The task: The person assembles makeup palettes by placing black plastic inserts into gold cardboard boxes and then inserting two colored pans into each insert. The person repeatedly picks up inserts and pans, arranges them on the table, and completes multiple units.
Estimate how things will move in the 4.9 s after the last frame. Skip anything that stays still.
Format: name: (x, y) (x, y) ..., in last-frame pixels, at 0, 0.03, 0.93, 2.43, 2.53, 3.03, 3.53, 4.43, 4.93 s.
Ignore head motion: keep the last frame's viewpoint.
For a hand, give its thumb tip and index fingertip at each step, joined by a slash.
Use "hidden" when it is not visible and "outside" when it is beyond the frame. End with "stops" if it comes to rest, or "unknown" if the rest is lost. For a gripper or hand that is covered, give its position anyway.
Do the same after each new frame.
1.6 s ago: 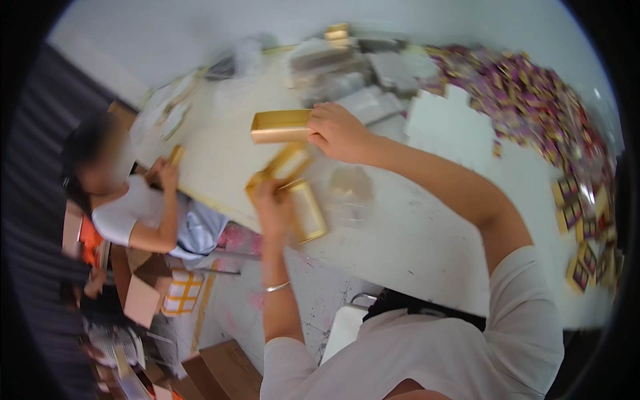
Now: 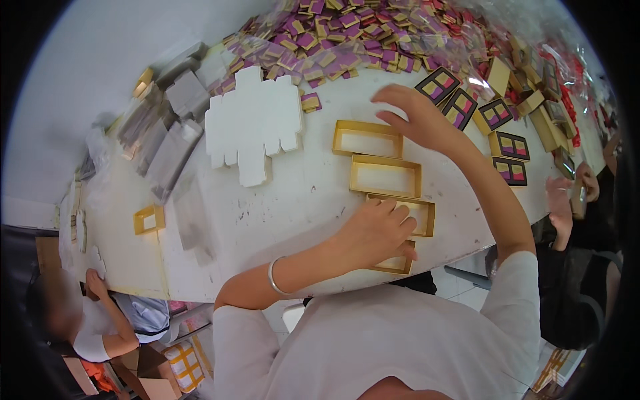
stack of black plastic inserts: (88, 164) (88, 164) (88, 164) (88, 164) (88, 164) (88, 164) (88, 164) (93, 157) (101, 171)
long clear plastic bag: (97, 154) (97, 154) (97, 154) (97, 154) (97, 154) (97, 154) (97, 154) (102, 149) (119, 175)
crumpled clear plastic bag: hidden hidden hidden hidden hidden (106, 190) (106, 190) (230, 53) (194, 36)
left hand: (408, 237)/(399, 227) (410, 234)/(400, 223) (256, 158)/(241, 134) (198, 241)/(196, 237) (212, 247)/(206, 244) (203, 265)/(193, 261) (155, 241)/(145, 239) (117, 153)/(110, 154) (130, 219)/(126, 221)
right hand: (381, 126)/(378, 111) (374, 117)/(370, 101) (308, 121)/(302, 101) (335, 287)/(332, 283) (305, 258)/(301, 256) (134, 167)/(131, 160) (123, 179)/(110, 172) (253, 34)/(242, 20) (122, 199)/(124, 188)

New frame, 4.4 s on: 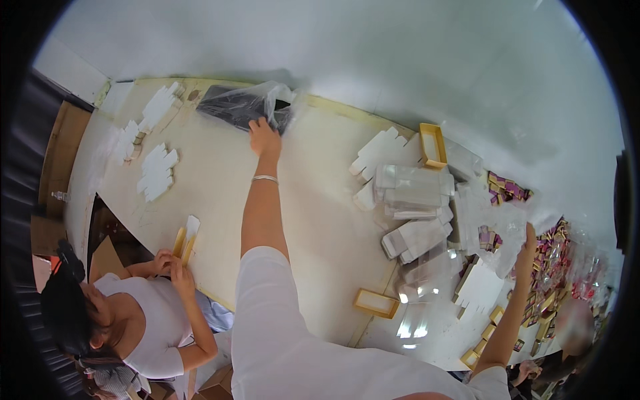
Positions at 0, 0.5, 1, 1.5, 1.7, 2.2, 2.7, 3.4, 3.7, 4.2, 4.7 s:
stack of black plastic inserts: (243, 108) (306, 189) (269, 310) (266, 304) (293, 307) (459, 303) (465, 361) (434, 349) (473, 355) (462, 346) (465, 326)
long clear plastic bag: (258, 105) (334, 214) (288, 311) (280, 310) (302, 304) outside (218, 247) (258, 184) stops
crumpled clear plastic bag: (500, 222) (480, 202) stops
left hand: (280, 129)/(266, 120) (320, 269)/(317, 272) (230, 289)/(215, 281) (223, 319)/(229, 311) (228, 335)/(238, 339) outside (138, 233)/(151, 217) (413, 316)/(418, 310) (429, 337)/(430, 320) (428, 335)/(432, 318) (440, 331)/(443, 315)
right hand: (521, 241)/(524, 219) (354, 268)/(353, 250) (348, 295)/(344, 289) (309, 291)/(308, 283) (362, 270)/(363, 258) (422, 293)/(410, 282) (464, 351)/(450, 342) (457, 357)/(452, 342) (488, 367)/(497, 351) (489, 358)/(492, 352) (485, 348)/(506, 312)

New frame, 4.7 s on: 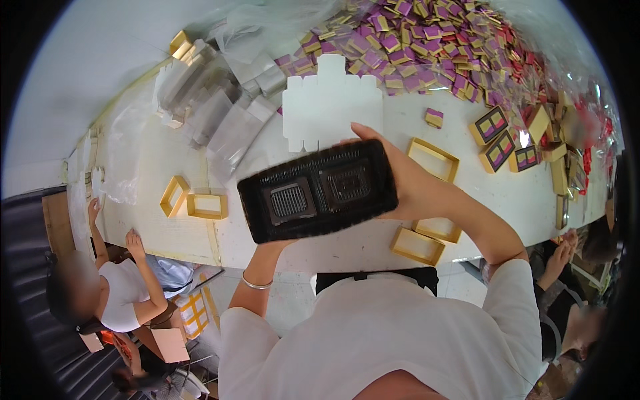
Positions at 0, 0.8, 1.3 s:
stack of black plastic inserts: (318, 190) (340, 179) (327, 158)
stack of black plastic inserts: hidden (331, 144) (454, 94)
left hand: (320, 215)/(315, 189) (345, 206)/(305, 143) (336, 194)/(314, 154)
right hand: (365, 223)/(345, 128) (362, 189)/(389, 99) (460, 129)/(494, 81)

